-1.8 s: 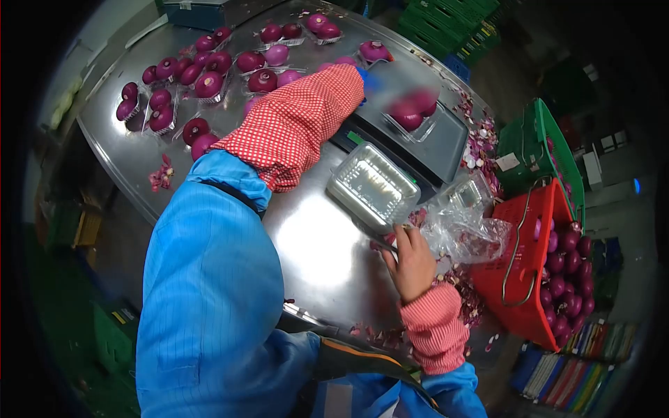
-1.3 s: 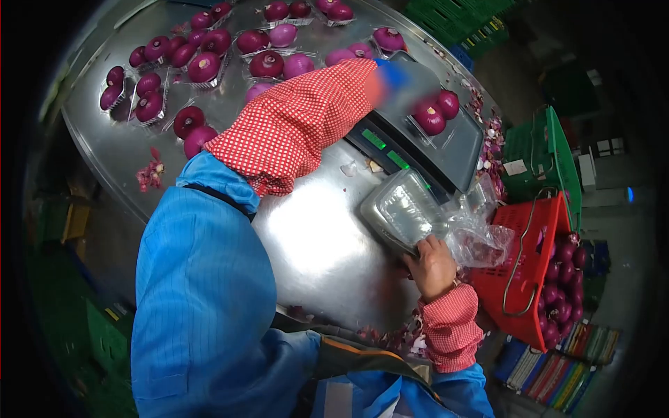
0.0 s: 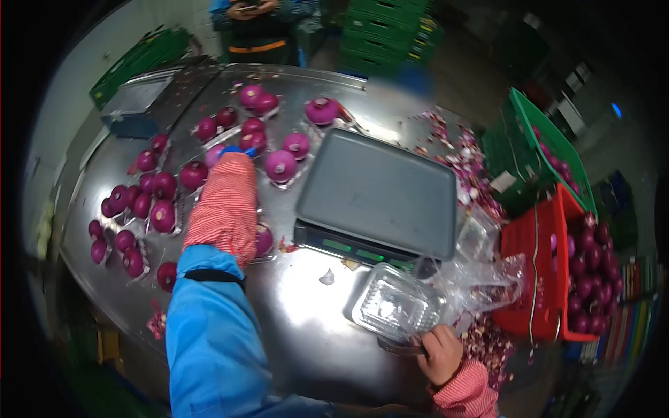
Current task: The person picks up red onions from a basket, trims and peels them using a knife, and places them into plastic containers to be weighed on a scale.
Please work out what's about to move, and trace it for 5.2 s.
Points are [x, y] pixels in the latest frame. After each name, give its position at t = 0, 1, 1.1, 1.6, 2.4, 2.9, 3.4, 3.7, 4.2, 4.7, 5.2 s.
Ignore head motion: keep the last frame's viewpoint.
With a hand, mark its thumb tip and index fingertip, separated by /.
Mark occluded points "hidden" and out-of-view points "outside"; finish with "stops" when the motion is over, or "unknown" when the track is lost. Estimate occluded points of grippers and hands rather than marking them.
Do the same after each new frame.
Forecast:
curved peeling knife: [402, 346] [440, 406] [454, 403] [479, 397] [563, 378] [542, 369] [538, 377] [539, 372] [535, 377] [525, 385] [512, 380]
stack of clear plastic trays: [393, 303] hidden hidden hidden [444, 331] stops
clear plastic tray: [399, 303] [445, 404] [454, 403] stops
red onion: hidden hidden hidden [587, 327] [578, 375] [556, 397] [549, 382] [546, 381] [536, 386] [531, 400] [456, 389]
left hand: [247, 152]/[240, 145] [576, 330]/[594, 319] [576, 335]/[596, 324] [573, 329]/[581, 323] [568, 385]/[575, 350] [544, 409]/[555, 373] [533, 392]/[553, 359] [538, 392]/[541, 358] [525, 400]/[532, 362] [519, 415]/[530, 378] [451, 405]/[454, 365]
right hand: [419, 346]/[422, 341] [451, 404]/[461, 397] [461, 403]/[471, 395] [486, 397]/[489, 391] [561, 383]/[570, 375] [541, 375]/[548, 366] [539, 381]/[546, 373] [534, 383]/[543, 370] [533, 386]/[524, 383] [527, 387]/[534, 378] [506, 391]/[504, 383]

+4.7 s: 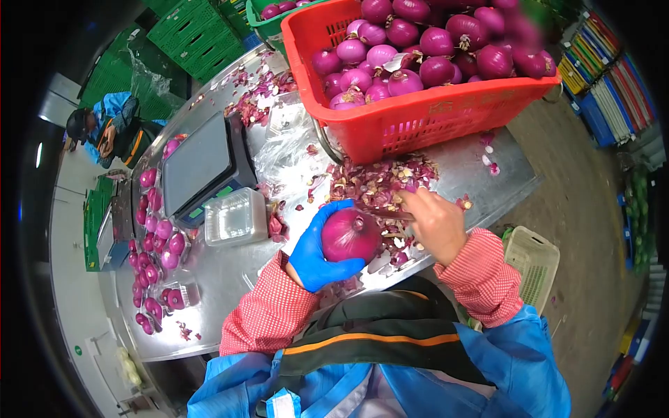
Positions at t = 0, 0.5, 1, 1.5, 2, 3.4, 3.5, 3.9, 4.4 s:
curved peeling knife: [389, 214] [379, 216] [380, 215] [426, 201] [466, 182] [402, 197] [391, 220] [375, 232] [335, 245]
red onion: [350, 237] [284, 257] [272, 275] stops
red onion: hidden hidden [457, 29] [474, 26] [437, 48] [357, 218] [351, 223] [361, 246] [366, 229]
left hand: [362, 268]/[352, 205] [294, 276]/[281, 235] [317, 166]/[326, 121] [488, 44]/[452, 15] [423, 28]/[426, 31] [364, 245]/[356, 190] [347, 240]/[356, 196] [343, 257]/[378, 222] [351, 219]/[355, 201]
right hand: [406, 215]/[399, 196] [375, 235]/[374, 225] [384, 227]/[384, 221] [429, 217]/[426, 216] [459, 195]/[452, 197] [392, 217]/[391, 217] [398, 225]/[400, 213] [396, 214]/[388, 203] [373, 255]/[365, 201]

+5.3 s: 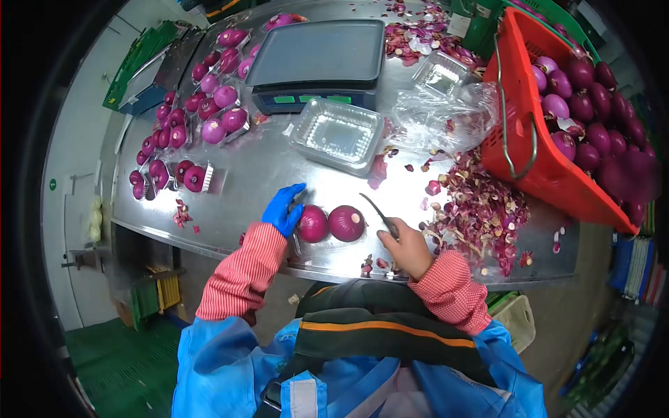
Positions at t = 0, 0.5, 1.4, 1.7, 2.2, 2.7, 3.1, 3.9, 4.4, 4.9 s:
curved peeling knife: [380, 214] [370, 210] [320, 164] [324, 149] [378, 260] [469, 258] [504, 262] [539, 239] [569, 240] [536, 234]
clear plastic tray: [326, 230] [274, 208] [237, 183] [227, 176] stops
clear plastic tray: hidden hidden [320, 108] [335, 117] [442, 245] [519, 278] stops
red onion: [311, 224] [265, 210] [215, 182] stops
red onion: [346, 223] [299, 201] [253, 174] [236, 164] stops
red onion: hidden hidden hidden hidden hidden [615, 180] [624, 177] [534, 239] [536, 238] [506, 228]
left hand: [301, 206]/[304, 189] [254, 191]/[252, 188] [259, 146]/[256, 131] [287, 154]/[287, 147] [435, 102]/[448, 76] [611, 180]/[625, 192] [618, 195]/[629, 164] [548, 246]/[536, 209] [525, 267]/[558, 204] [516, 252]/[509, 196]
right hand: [378, 235]/[386, 225] [365, 213]/[368, 202] [356, 163]/[356, 159] [354, 152]/[363, 147] [395, 269]/[406, 247] [475, 268]/[486, 254] [512, 272]/[517, 267] [549, 249]/[561, 233] [554, 260]/[559, 235] [530, 256]/[542, 236]

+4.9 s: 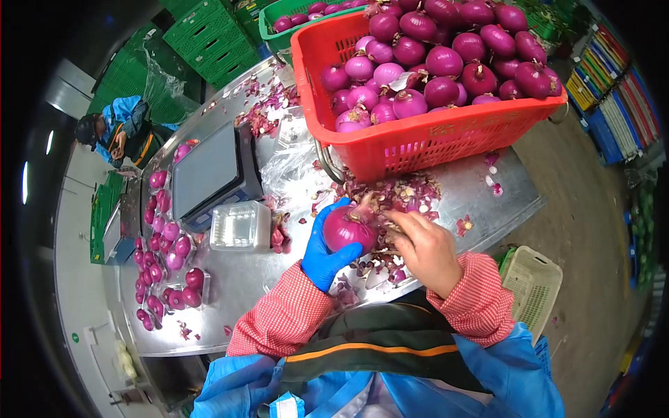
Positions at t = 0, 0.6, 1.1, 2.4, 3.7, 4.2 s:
curved peeling knife: [378, 217] [405, 207] [378, 188] [422, 225] [388, 208] [398, 221]
red onion: [349, 231] [351, 247] [339, 249] [303, 291] [303, 291] hidden
red onion: hidden hidden hidden [453, 97] [342, 242] [364, 233]
left hand: [359, 248]/[340, 203] [351, 271]/[353, 215] [338, 265]/[336, 220] [459, 92]/[446, 76] [335, 248]/[346, 210] [352, 246]/[367, 223]
right hand: [388, 240]/[389, 214] [424, 219]/[417, 198] [383, 213]/[386, 209] [426, 241]/[428, 237] [415, 215]/[409, 194] [376, 250]/[382, 214]

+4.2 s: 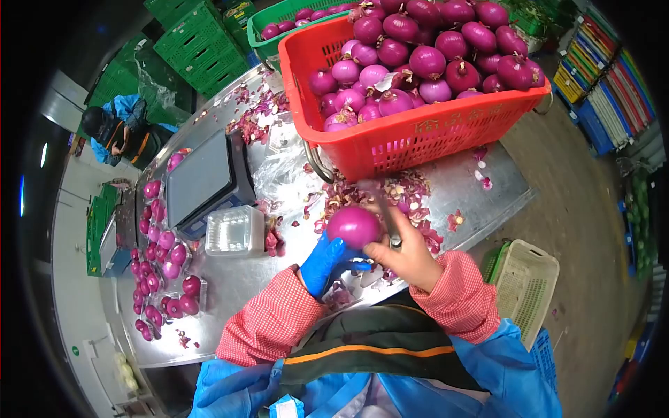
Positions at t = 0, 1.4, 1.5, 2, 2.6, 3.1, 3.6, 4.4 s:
curved peeling knife: [387, 214] [344, 290] [382, 228] [331, 255] [304, 267] [228, 262] [219, 263] [314, 291]
clear plastic tray: [284, 296] [284, 296] [284, 296] [311, 303] [296, 292] [236, 319] [214, 326] [214, 326]
clear plastic tray: hidden hidden hidden hidden hidden [200, 242] [204, 236] [299, 268]
red onion: hidden hidden hidden hidden [267, 301] [226, 327] [209, 335] [209, 335]
red onion: [354, 229] [328, 247] [322, 249] [313, 276] [278, 286] [228, 308] [211, 317] [211, 317]
left hand: [342, 241]/[358, 219] [352, 265]/[321, 219] [344, 265]/[318, 223] [302, 296]/[295, 269] [265, 296]/[263, 282] [221, 324]/[217, 324] [190, 332]/[181, 332] [279, 151]/[285, 120]
right hand: [367, 244]/[371, 208] [351, 292]/[355, 289] [364, 254]/[368, 258] [327, 281]/[328, 258] [312, 279]/[316, 267] [244, 263]/[240, 252] [239, 256]/[234, 250] [334, 284]/[332, 268]

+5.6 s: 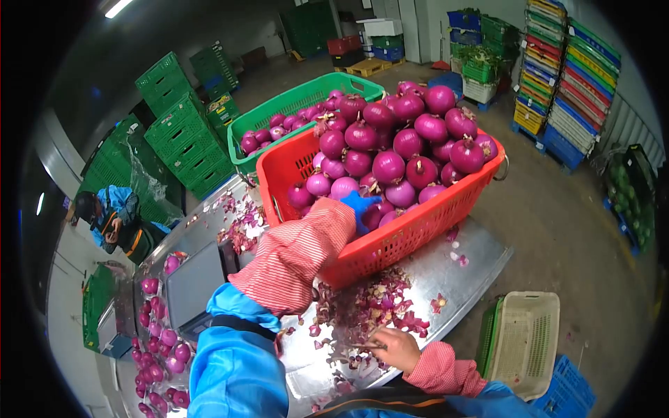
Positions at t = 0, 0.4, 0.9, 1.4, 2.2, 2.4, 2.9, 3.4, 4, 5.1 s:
curved peeling knife: [361, 346] [377, 345] [383, 293] [346, 322] [347, 340] [335, 344] [363, 332] [353, 341] [344, 350] [415, 286]
light purple onion: [368, 216] [366, 214] [339, 286] [325, 349] [335, 337] [336, 343] [333, 348] [331, 349] [296, 383] [303, 373]
left hand: [363, 237]/[375, 200] [368, 231]/[370, 201] [332, 304]/[346, 252] [311, 364]/[331, 325] [348, 354]/[329, 314] [350, 362]/[334, 320] [342, 368]/[329, 325] [348, 365]/[323, 327] [299, 376]/[293, 359] [385, 187]/[369, 157]
right hand: [370, 348]/[376, 343] [387, 352]/[390, 345] [397, 304]/[394, 291] [370, 314]/[360, 300] [370, 337]/[364, 326] [366, 335]/[360, 324] [384, 323]/[376, 309] [339, 356]/[343, 349] [349, 365]/[355, 359] [411, 301]/[405, 304]

